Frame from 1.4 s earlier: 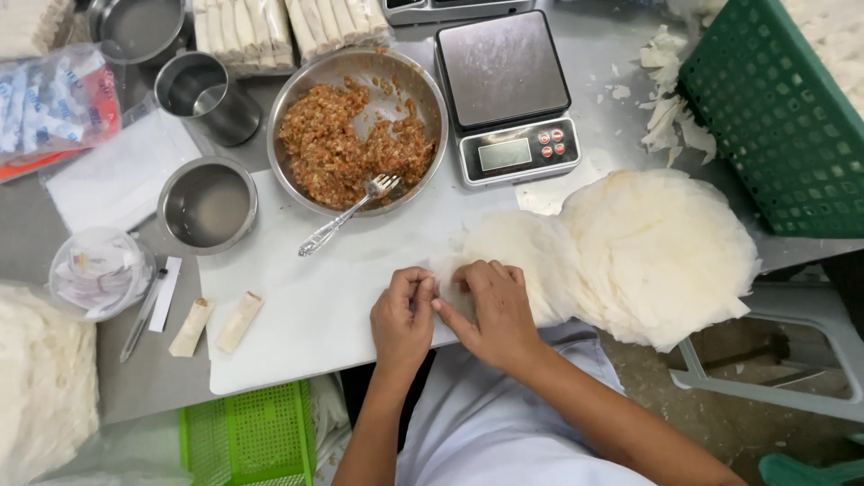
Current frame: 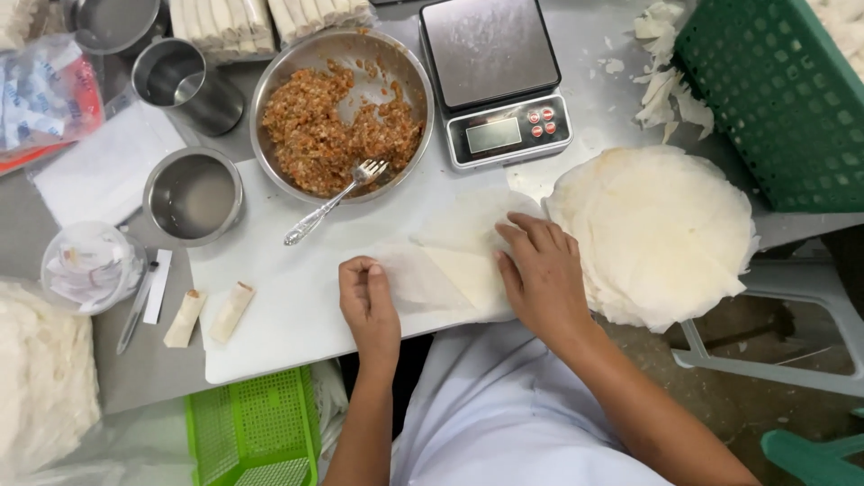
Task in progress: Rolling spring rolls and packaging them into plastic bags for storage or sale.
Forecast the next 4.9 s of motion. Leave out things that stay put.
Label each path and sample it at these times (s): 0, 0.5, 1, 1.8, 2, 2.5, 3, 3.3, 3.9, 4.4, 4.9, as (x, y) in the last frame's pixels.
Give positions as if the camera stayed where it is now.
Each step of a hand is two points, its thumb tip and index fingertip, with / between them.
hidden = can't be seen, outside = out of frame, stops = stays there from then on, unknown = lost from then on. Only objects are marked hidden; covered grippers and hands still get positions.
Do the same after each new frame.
thin translucent spring roll wrapper: (429, 274) (442, 271) (444, 250) (552, 261) (514, 264) (476, 320) (471, 341) (451, 297) (430, 278) (434, 265) (434, 269)
small bunch of pale wrappers: (486, 254) (522, 251) (633, 215) (672, 182) stops
left hand: (368, 267)/(374, 270) (420, 241)/(422, 231) (398, 252)/(392, 249) (562, 248)/(552, 256) (497, 261)/(489, 264) (473, 304)/(469, 300) (454, 352)/(455, 324) (398, 290)/(403, 293) (351, 264)/(338, 245) (409, 298)/(405, 287) (312, 210)/(309, 202)
right hand: (502, 254)/(499, 229) (562, 233)/(553, 226) (698, 212)/(678, 225) (578, 304)/(581, 263) (560, 264)/(559, 264) (490, 331)/(488, 309) (463, 341)/(463, 334) (487, 299)/(495, 289) (472, 232)/(463, 210) (436, 298)/(411, 280) (412, 291)/(388, 257)

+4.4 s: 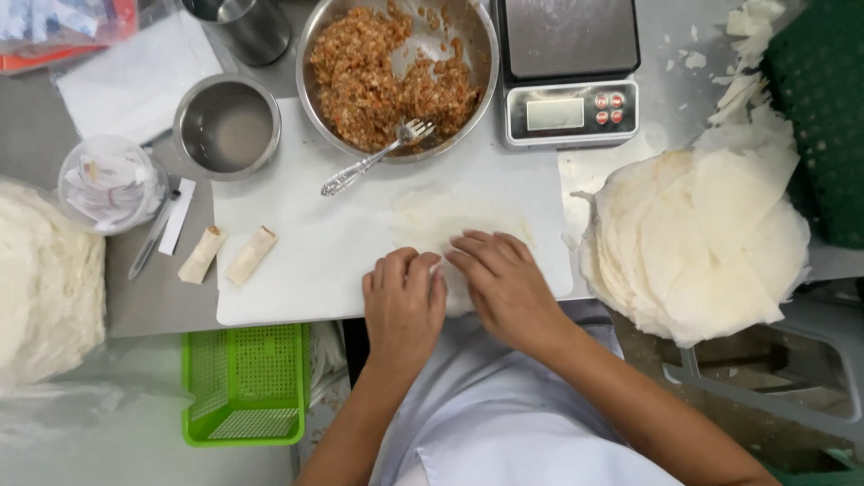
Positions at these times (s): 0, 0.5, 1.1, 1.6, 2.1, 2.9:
ornate metal fork: (378, 157) (378, 156) (334, 107) (363, 151) (348, 140) (387, 283)
left hand: (436, 272)/(435, 260) (355, 164)/(353, 155) (328, 106)/(330, 106) (342, 153)/(362, 149) (339, 149)/(355, 139) (369, 288)/(394, 284)
right hand: (466, 277)/(444, 254) (440, 266)/(422, 226) (404, 284)/(410, 215) (404, 280)/(410, 214) (403, 280)/(409, 211) (487, 295)/(495, 248)

